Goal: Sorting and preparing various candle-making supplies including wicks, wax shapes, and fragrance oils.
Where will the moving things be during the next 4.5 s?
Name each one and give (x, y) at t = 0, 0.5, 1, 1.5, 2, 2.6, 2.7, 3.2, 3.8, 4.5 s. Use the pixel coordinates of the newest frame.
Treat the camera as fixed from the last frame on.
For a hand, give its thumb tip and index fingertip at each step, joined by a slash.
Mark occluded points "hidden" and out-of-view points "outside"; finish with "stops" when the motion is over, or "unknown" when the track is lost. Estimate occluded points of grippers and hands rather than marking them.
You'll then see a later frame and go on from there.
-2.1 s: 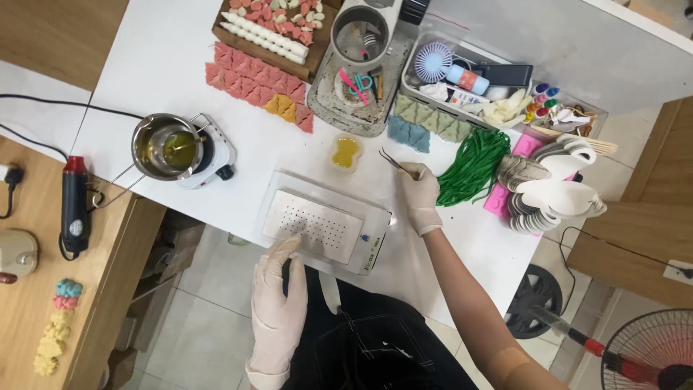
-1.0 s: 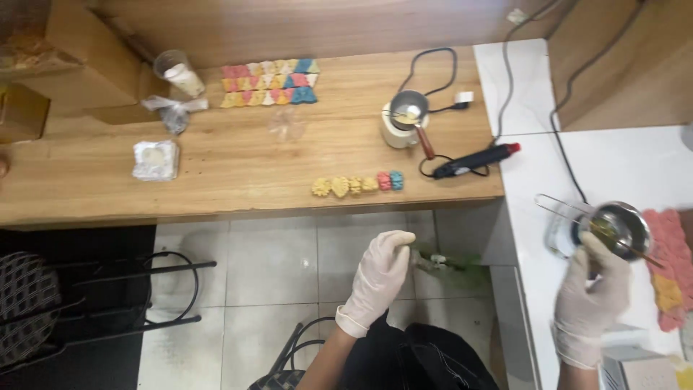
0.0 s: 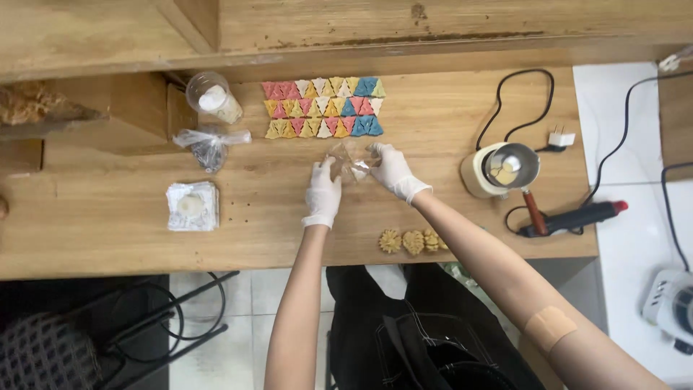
clear plastic segmented mold: (352, 164) (365, 147) (385, 148) (461, 213) outside outside outside outside outside outside
left hand: (338, 179)/(331, 161) (356, 149)/(360, 134) (380, 148)/(385, 142) (456, 206)/(460, 204) outside outside outside outside outside outside
right hand: (366, 168)/(367, 150) (368, 146)/(366, 133) (392, 146)/(390, 140) (460, 215)/(462, 203) outside outside outside outside outside outside

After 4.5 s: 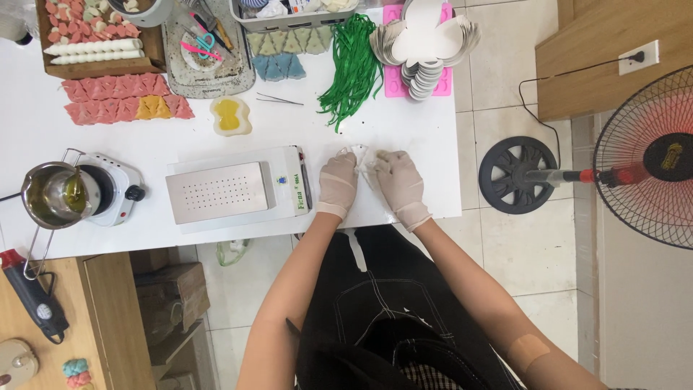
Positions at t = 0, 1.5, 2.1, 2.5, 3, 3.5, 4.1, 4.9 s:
clear plastic segmented mold: (363, 160) (346, 217) stops
small clear plastic piece: hidden hidden outside outside outside outside (345, 337) (342, 204)
left hand: (354, 170)/(352, 163) outside outside outside outside outside (301, 381)/(293, 335) (299, 240)/(295, 215)
right hand: (375, 168)/(378, 157) outside outside outside outside outside (357, 311)/(366, 298) (361, 196)/(363, 188)

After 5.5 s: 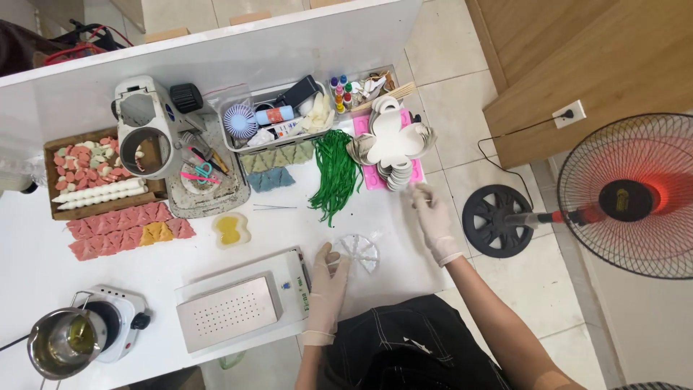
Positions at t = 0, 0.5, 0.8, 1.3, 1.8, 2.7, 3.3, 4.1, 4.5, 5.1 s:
bunch of short candle wicks: hidden hidden hidden hidden hidden hidden hidden (384, 87) (370, 89) (366, 139)
left hand: (345, 261)/(327, 244) (362, 257)/(341, 238) (356, 251)/(341, 236) (361, 207)/(354, 198) (355, 201)/(350, 192) (346, 198)/(340, 189) (356, 177)/(349, 167) (358, 157)/(354, 148) (370, 109)/(366, 101) (348, 140)/(354, 136)
right hand: (416, 194)/(416, 186) (411, 136)/(441, 108) (409, 131)/(436, 119) (411, 148)/(436, 128) (376, 90)/(374, 90) (377, 89)/(375, 92) (372, 92)/(372, 90) (387, 88)/(388, 84) (379, 94)/(377, 91) (408, 69)/(406, 68)

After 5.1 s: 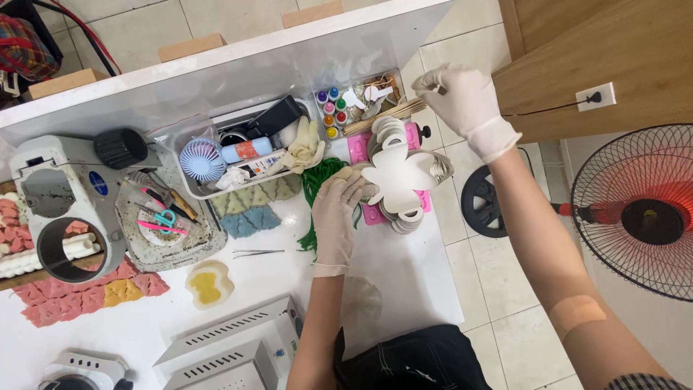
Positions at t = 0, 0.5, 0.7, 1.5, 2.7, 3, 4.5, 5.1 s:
bunch of short candle wicks: (363, 179) (349, 194) (348, 194) (352, 194) (352, 201) (349, 201) (220, 368) (221, 376)
left hand: (341, 182)/(348, 173) (336, 196)/(336, 183) (337, 196)/(340, 186) (339, 197)/(344, 187) (337, 201)/(342, 192) (333, 203)/(335, 192) outside outside
right hand: (422, 92)/(419, 88) (363, 102)/(368, 95) (361, 106)/(367, 98) (358, 98)/(352, 90) (353, 94)/(354, 94) (354, 92)/(356, 87) outside outside/(229, 381)

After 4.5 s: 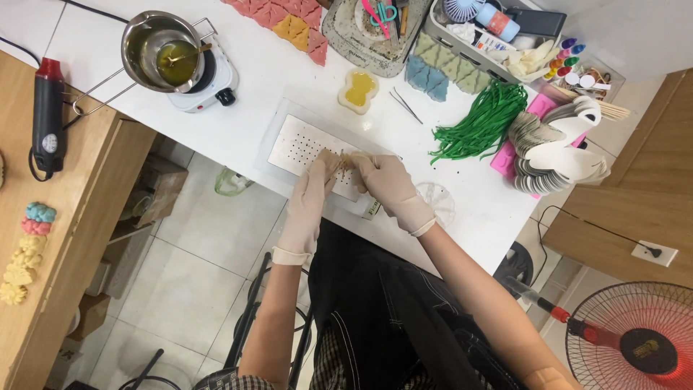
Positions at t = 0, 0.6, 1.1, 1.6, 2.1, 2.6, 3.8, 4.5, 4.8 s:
left hand: (316, 163)/(327, 152) (331, 170)/(331, 146) (406, 140)/(406, 110) (560, 135)/(580, 116) (566, 123)/(580, 106) (560, 123)/(573, 106) (550, 126)/(562, 111) (542, 134)/(552, 120) (544, 133)/(554, 119)
right hand: (353, 157)/(355, 184) (372, 174)/(371, 168) (459, 184)/(454, 177) (660, 120)/(656, 118) (569, 90)/(569, 91) (598, 77)/(595, 76) (597, 87)/(594, 88) (585, 87)/(589, 93) (570, 93)/(577, 91)

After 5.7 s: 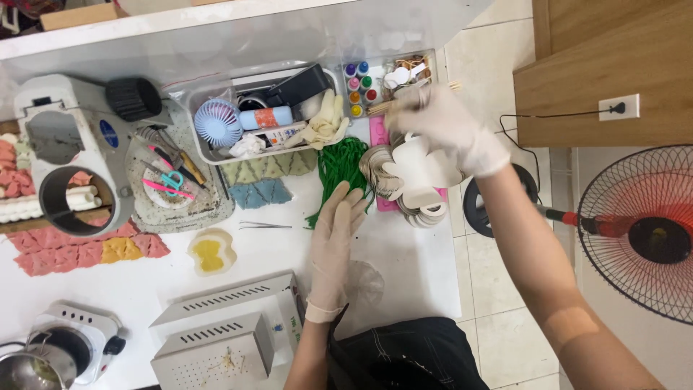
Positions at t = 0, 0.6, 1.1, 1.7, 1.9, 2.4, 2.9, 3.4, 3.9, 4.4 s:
few short candle wicks: (396, 107) (299, 308) outside (201, 372) (201, 372) hidden hidden hidden hidden hidden
left hand: (345, 206)/(346, 186) (287, 310)/(297, 291) (179, 382)/(173, 372) (464, 349)/(428, 313) (486, 297)/(467, 294) (466, 191)/(456, 192) (427, 158)/(421, 157) (419, 163)/(415, 163) (411, 164)/(412, 162) (412, 170)/(413, 165)
right hand: (393, 124)/(388, 124) (319, 328)/(300, 317) (346, 323)/(333, 309) (484, 233)/(409, 181) (532, 184)/(491, 132) (458, 57)/(457, 54) (416, 63)/(423, 56) (408, 73)/(408, 65) (411, 67)/(419, 61) (445, 46)/(448, 42)

